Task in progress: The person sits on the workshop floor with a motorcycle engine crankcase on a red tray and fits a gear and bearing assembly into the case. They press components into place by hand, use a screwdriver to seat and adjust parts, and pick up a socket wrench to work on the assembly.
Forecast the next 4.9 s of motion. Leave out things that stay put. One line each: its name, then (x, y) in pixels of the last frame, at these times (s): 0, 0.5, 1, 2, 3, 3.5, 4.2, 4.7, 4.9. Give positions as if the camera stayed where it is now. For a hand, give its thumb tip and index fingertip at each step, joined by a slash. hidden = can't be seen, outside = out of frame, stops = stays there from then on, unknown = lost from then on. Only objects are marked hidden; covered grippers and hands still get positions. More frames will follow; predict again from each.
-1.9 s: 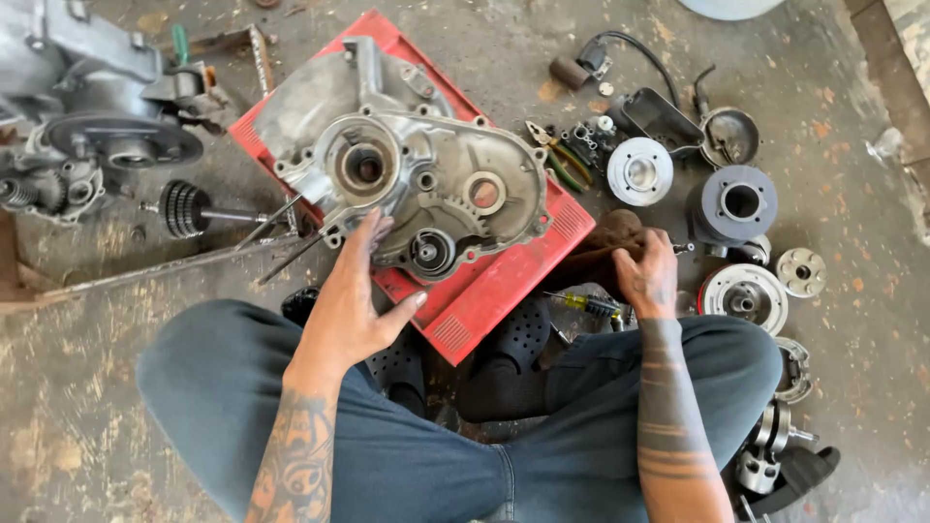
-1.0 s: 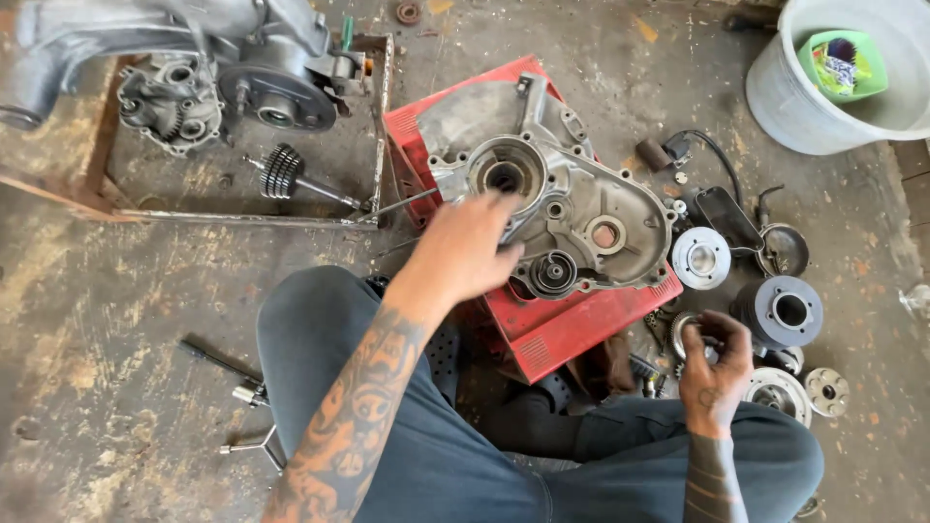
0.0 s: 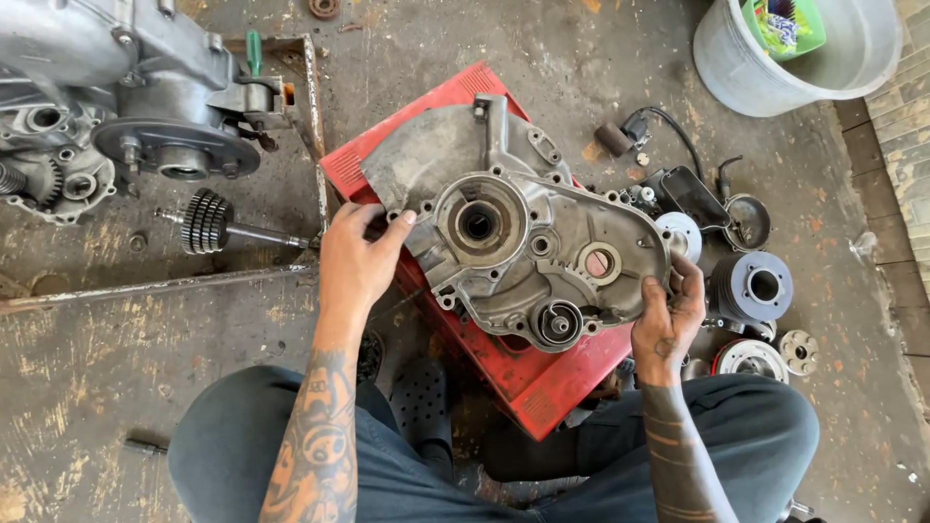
grey aluminium crankcase half: (511, 225) (514, 239) (502, 234) (492, 219) (501, 240) (510, 232) (498, 220) (481, 232) (473, 233)
toothed quadrant gear with coil spring: (559, 312) (579, 313) (561, 305) (528, 284) (536, 319) (541, 317) (546, 307) (534, 316) (525, 314)
left hand: (415, 217)/(388, 218) (405, 251)/(388, 257) (410, 244)/(369, 242) (460, 315)/(444, 299) (546, 364)/(529, 283) (486, 344)/(537, 255) (488, 338)/(509, 257) (476, 295)/(490, 259) (473, 288)/(480, 263)
right hand: (653, 276)/(670, 253) (655, 256)/(669, 229) (657, 257)/(664, 222) (638, 290)/(627, 279) (600, 368)/(638, 332) (501, 344)/(556, 301) (511, 310)/(546, 300) (495, 324)/(525, 313) (490, 330)/(514, 308)

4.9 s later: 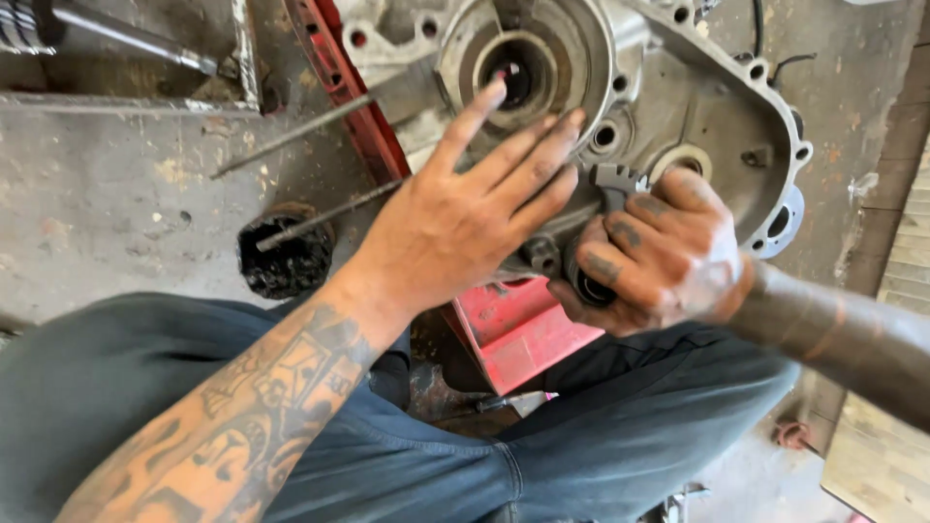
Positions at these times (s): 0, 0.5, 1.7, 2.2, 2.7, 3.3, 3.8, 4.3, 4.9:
grey aluminium crankcase half: (567, 109) (580, 138) (641, 129) (640, 129) (618, 131) (600, 128) (583, 132) (569, 153) (574, 157)
toothed quadrant gear with coil spring: (603, 254) (602, 267) (634, 267) (629, 259) (614, 262) (609, 269) (611, 272) (603, 268) (603, 257)
left hand: (539, 201)/(565, 166) (553, 203)/(560, 183) (587, 296)/(666, 245) (578, 335)/(670, 235) (588, 290)/(614, 235) (600, 293)/(608, 251) (590, 278)/(595, 261) (575, 254)/(568, 260) (575, 255)/(575, 245)
right hand: (552, 270)/(595, 245) (564, 301)/(604, 240) (577, 267)/(664, 261) (602, 253)/(662, 252) (609, 260)/(646, 254) (591, 270)/(620, 253) (573, 272)/(600, 253) (561, 275)/(601, 260) (558, 256)/(609, 244)

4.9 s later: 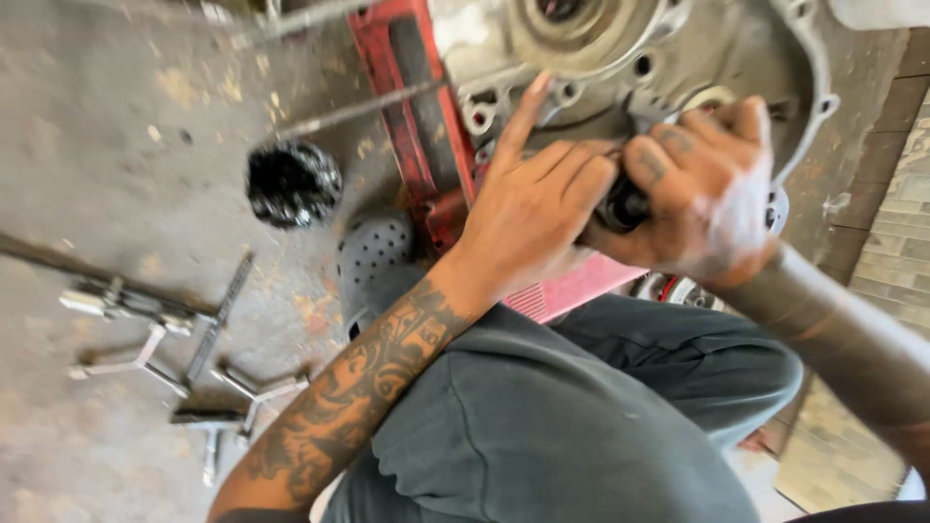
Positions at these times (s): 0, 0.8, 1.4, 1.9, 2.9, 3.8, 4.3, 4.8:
grey aluminium crankcase half: (618, 58) (666, 8) (683, 15) (694, 21) (678, 13) (664, 18) (658, 20) (648, 27)
toothed quadrant gear with coil spring: (628, 189) (659, 199) (667, 194) (665, 188) (655, 182) (658, 186) (650, 189) (636, 198)
left hand: (604, 178)/(607, 164) (611, 217)/(696, 170) (612, 221)/(689, 163) (620, 198)/(687, 151) (592, 231)/(687, 147) (591, 211)/(670, 174) (603, 229)/(649, 185) (611, 238)/(644, 189)
right hand: (574, 187)/(638, 173) (615, 264)/(708, 189) (616, 220)/(710, 170) (621, 187)/(692, 173) (594, 191)/(669, 158) (598, 168)/(684, 177) (616, 188)/(673, 182) (600, 206)/(659, 179)

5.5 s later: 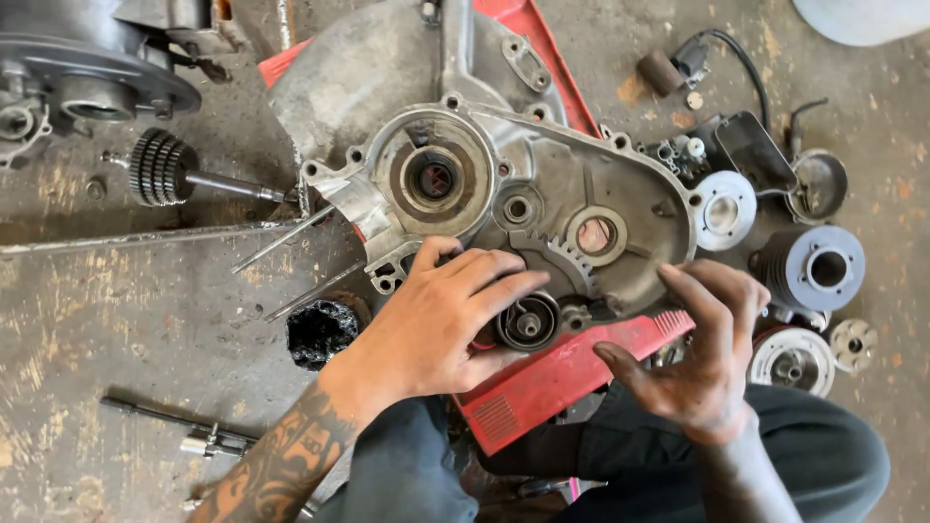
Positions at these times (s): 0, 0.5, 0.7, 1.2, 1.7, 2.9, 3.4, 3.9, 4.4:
grey aluminium crankcase half: (482, 182) (481, 185) (480, 190) (485, 193) (477, 190) (474, 172) (472, 166) (469, 176) (470, 174)
toothed quadrant gear with coil spring: (532, 305) (532, 313) (526, 317) (518, 316) (512, 315) (487, 271) (506, 293) (520, 302) (524, 303)
yellow and black screwdriver: hidden hidden hidden hidden hidden (643, 335) (684, 356) (769, 398) (685, 286)
left hand: (520, 354)/(541, 276) (516, 362)/(541, 283) (517, 362)/(536, 289) (495, 359)/(522, 279) (491, 350)/(516, 279) (474, 310)/(488, 249) (489, 336)/(517, 266) (506, 344)/(523, 270) (505, 341)/(526, 267)
right hand: (598, 337)/(668, 270) (579, 341)/(627, 290) (580, 352)/(623, 298) (570, 347)/(620, 297) (563, 349)/(626, 290) (661, 367)/(666, 360) (626, 354)/(642, 327) (793, 435)/(784, 396) (721, 312)/(705, 233)

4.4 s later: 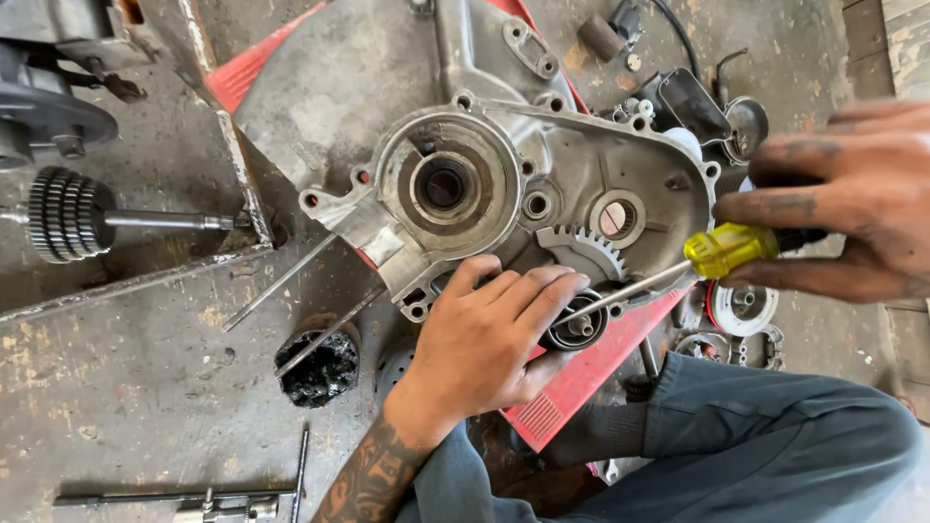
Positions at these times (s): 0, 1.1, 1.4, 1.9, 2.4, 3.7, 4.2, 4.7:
grey aluminium crankcase half: (494, 182) (491, 177) (487, 179) (479, 184) (486, 181) (507, 196) (504, 176) (502, 161)
yellow and black screwdriver: (705, 257) (687, 210) (705, 237) (686, 213) (702, 231) (673, 300) (678, 211) (668, 223)
left hand: (559, 346)/(578, 269) (548, 347)/(570, 270) (547, 349)/(567, 270) (562, 341)/(562, 267) (554, 342)/(567, 267) (559, 359)/(583, 302) (579, 358)/(579, 278) (568, 349)/(576, 269)
right hand: (750, 276)/(725, 205) (737, 230)/(708, 180) (734, 265)/(730, 218) (712, 237)/(695, 181) (722, 264)/(718, 203) (713, 302)/(761, 294) (697, 251)/(713, 184) (691, 249)/(717, 183)

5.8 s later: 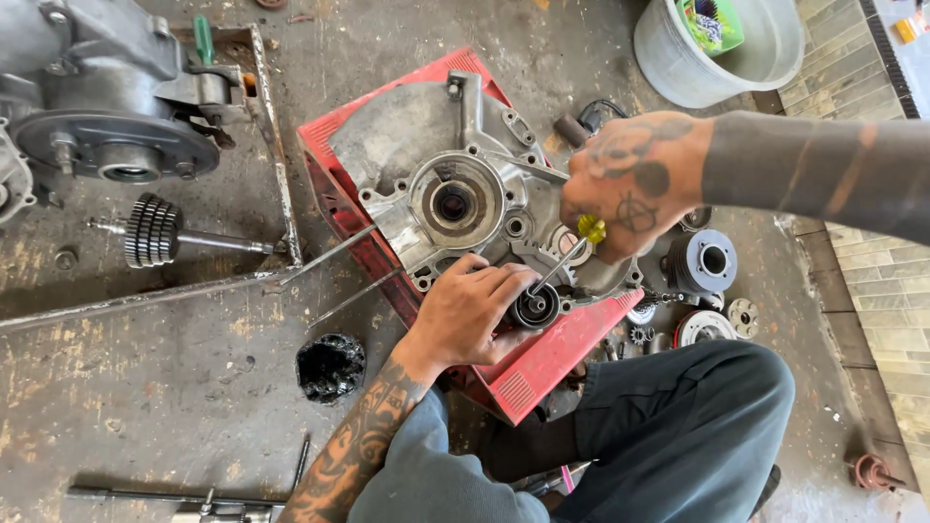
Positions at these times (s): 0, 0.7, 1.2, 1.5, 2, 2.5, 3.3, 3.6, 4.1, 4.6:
grey aluminium crankcase half: (487, 203) (479, 200) (479, 201) (481, 203) (484, 206) (490, 209) (546, 235) (559, 246) (553, 241) (507, 220)
toothed quadrant gear with coil spring: (536, 296) (535, 288) (533, 295) (535, 295) (534, 302) (537, 306) (575, 333) (582, 335) (578, 329) (541, 314)
yellow and black screwdriver: (587, 234) (592, 230) (589, 231) (595, 256) (582, 281) (589, 277) (610, 295) (648, 301) (662, 294) (625, 268)
left hand: (534, 326)/(534, 273) (523, 321)/(530, 263) (525, 330)/(531, 269) (524, 328)/(531, 270) (522, 332)/(533, 277) (536, 337)/(542, 285) (624, 329)/(607, 302) (595, 316)/(603, 291) (595, 360)/(578, 302) (576, 335)/(547, 280)
right hand: (602, 269)/(618, 226) (619, 249)/(571, 232) (603, 253)/(593, 241) (620, 263)/(592, 236) (596, 286)/(612, 265) (589, 300)/(611, 279) (626, 306)/(652, 296) (669, 308)/(658, 283) (704, 209)/(687, 249) (654, 192)/(646, 196)

